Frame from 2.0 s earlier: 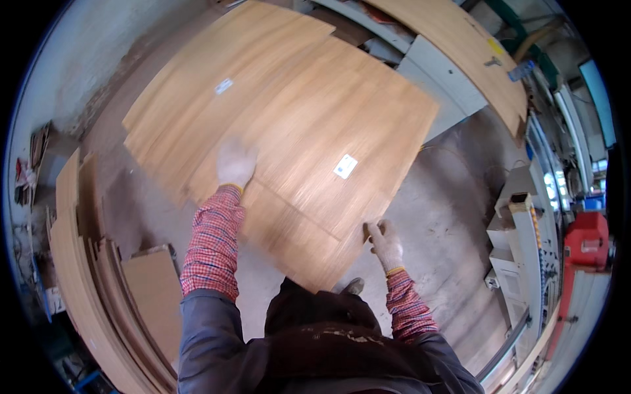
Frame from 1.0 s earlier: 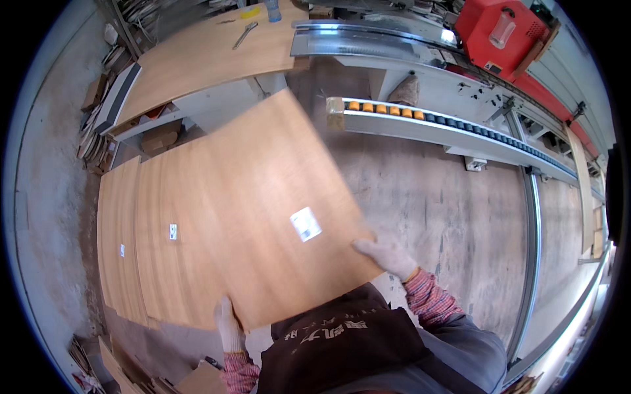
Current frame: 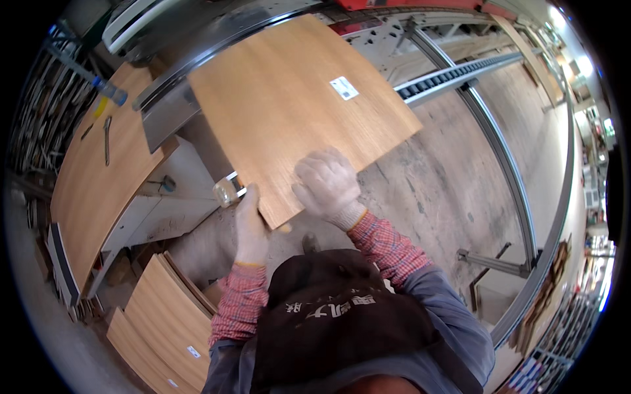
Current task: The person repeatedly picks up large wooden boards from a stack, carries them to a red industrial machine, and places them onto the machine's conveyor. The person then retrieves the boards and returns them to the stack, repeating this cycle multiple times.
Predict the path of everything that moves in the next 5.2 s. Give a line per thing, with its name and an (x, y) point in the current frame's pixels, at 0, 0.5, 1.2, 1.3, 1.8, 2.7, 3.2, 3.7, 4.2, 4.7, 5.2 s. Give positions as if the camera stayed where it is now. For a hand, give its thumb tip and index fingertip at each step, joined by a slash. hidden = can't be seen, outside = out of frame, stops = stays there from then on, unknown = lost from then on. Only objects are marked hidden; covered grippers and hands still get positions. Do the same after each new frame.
small square wooden board with white label: (301, 108) (292, 78) (321, 41) (330, 36) (390, 28) (453, 18) (451, 22) (451, 31) (455, 48) (453, 39) hidden
left hand: (250, 187)/(263, 181) (210, 125)/(212, 126) (258, 95)/(264, 102) (267, 89)/(272, 96) (320, 63)/(319, 68) (405, 33)/(401, 42) (416, 40)/(410, 47) (422, 46)/(421, 51) (428, 45)/(427, 52) (381, 79)/(375, 79) (385, 166)/(366, 167)
right hand: (300, 192)/(301, 174) (293, 166)/(296, 154) (345, 141)/(345, 130) (354, 136)/(355, 125) (412, 97)/(414, 94) (454, 77)/(457, 78) (457, 85)/(458, 75) (454, 88)/(456, 83) (459, 80)/(459, 77) (403, 93)/(405, 98) (462, 55)/(463, 51)

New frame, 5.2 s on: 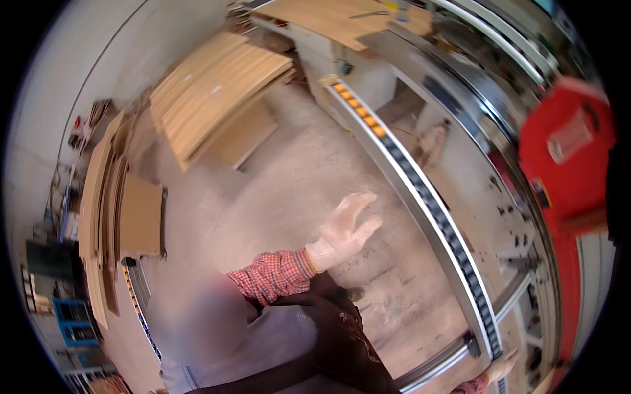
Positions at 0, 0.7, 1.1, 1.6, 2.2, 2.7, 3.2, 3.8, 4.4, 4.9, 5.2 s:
large wooden board with white label: (187, 77) (187, 77) (187, 77) (187, 77) (176, 89) (158, 111) (161, 126) (206, 106) (294, 160) (311, 159) (333, 170)
left hand: (373, 221)/(370, 198) (174, 164)/(178, 169) (148, 143)/(152, 150) (155, 127)/(158, 132) (155, 142)/(162, 145) (130, 138)/(131, 140) (138, 140)/(145, 143) (157, 128)/(167, 133) (240, 117)/(244, 124) (276, 124)/(285, 131) (294, 138)/(300, 146)
right hand: (514, 349)/(518, 351) (272, 164)/(277, 163) (230, 158)/(235, 157) (188, 137)/(192, 137) (162, 161)/(161, 163) (163, 164)/(168, 166) (182, 161)/(187, 170) (212, 193)/(226, 200) (294, 304)/(302, 300) (303, 352)/(317, 367) (226, 228)/(242, 230)

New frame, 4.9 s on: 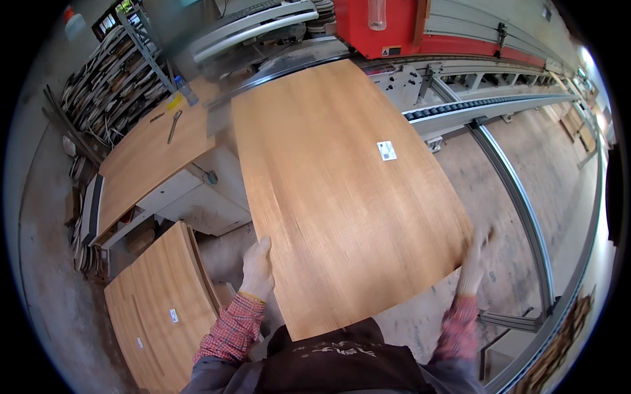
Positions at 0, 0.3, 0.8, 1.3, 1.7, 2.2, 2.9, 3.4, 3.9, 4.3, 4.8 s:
large wooden board with white label: (340, 187) (350, 180) (358, 169) (376, 165) (407, 158) (441, 150) (479, 139) (498, 122) (554, 92) stops
large two-tone wooden board with white label: (170, 310) (170, 310) (170, 310) (170, 310) (170, 310) (170, 310) (170, 310) (170, 310) (170, 310) (189, 323) (199, 322)
left hand: (267, 239)/(274, 236) (287, 227)/(294, 227) (253, 121)/(257, 127) (286, 114)/(293, 119) (317, 102)/(318, 107) (359, 89)/(361, 96) (407, 78)/(402, 81) (442, 83)/(436, 88) (288, 299)/(271, 303) (258, 372)/(263, 374) (210, 385)/(207, 390)
right hand: (478, 233)/(488, 226) (366, 303)/(365, 293) (384, 285)/(386, 279) (411, 285)/(410, 283) (450, 259)/(445, 258) (492, 228)/(483, 226) (529, 192)/(523, 191) (534, 187)/(529, 187) (427, 228)/(422, 233) (384, 263)/(382, 263) (256, 328)/(263, 328)

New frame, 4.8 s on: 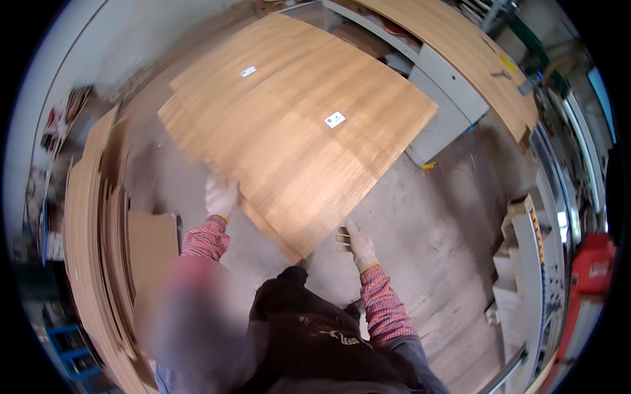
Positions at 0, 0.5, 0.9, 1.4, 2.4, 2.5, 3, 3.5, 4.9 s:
large two-tone wooden board with white label: (315, 143) (316, 151) (323, 199) (349, 198) (504, 266) (511, 268) (526, 267) (521, 277) (540, 339)
left hand: (233, 180)/(220, 176) (222, 141)/(211, 147) (218, 198)/(226, 206) (233, 206)/(247, 207) (480, 229)/(473, 232) (485, 229)/(480, 234) (495, 225)/(490, 230) (536, 179)/(530, 182) (558, 263)/(550, 266)
right hand: (347, 222)/(343, 226) (344, 216)/(343, 229) (388, 248)/(378, 249) (439, 258)/(436, 258) (528, 324)/(526, 328) (536, 330)/(537, 335) (472, 316)/(472, 314) (475, 331)/(471, 327) (491, 390)/(493, 386)

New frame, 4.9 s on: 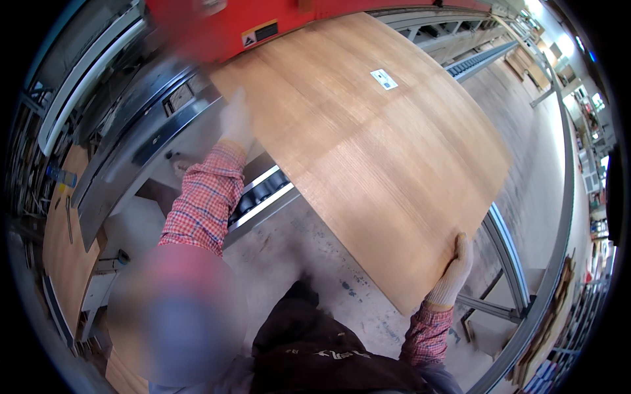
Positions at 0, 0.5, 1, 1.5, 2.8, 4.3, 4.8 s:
large two-tone wooden board with white label: (380, 133) (412, 94) (505, 34) stops
small square wooden board with white label: outside outside outside outside outside (155, 372) (168, 253)
left hand: (240, 88)/(253, 97) (299, 56)/(301, 65) (166, 298)/(147, 292) outside outside outside (155, 320)/(166, 316)
right hand: (463, 235)/(456, 226) (474, 207)/(470, 201) (420, 186)/(411, 184) (265, 330)/(267, 324) outside (219, 372)/(223, 358) (258, 253)/(281, 228)

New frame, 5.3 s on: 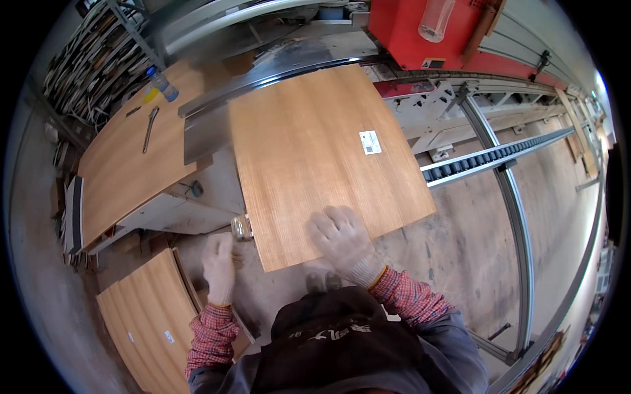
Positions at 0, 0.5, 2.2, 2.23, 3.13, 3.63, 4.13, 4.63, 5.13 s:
small square wooden board with white label: (323, 163) (316, 145) (457, 130) (459, 130) (489, 94) stops
large striped wooden board with white label: (163, 325) (163, 325) (163, 325) (163, 325) (163, 325) (190, 330) (195, 334) (237, 342) (244, 335)
left hand: (228, 235)/(232, 240) (253, 155)/(263, 160) (414, 112)/(410, 122) (418, 113)/(415, 123) (259, 331)/(252, 334) (248, 385)/(257, 384) (251, 382)/(261, 379) outside outside/(248, 391)
right hand: (316, 254)/(316, 226) (322, 232)/(314, 216) (474, 194)/(475, 160) (473, 191)/(474, 157) (490, 165)/(496, 152) (312, 302)/(315, 299) (233, 345)/(240, 344) (290, 317)/(293, 316) (277, 328)/(287, 314)

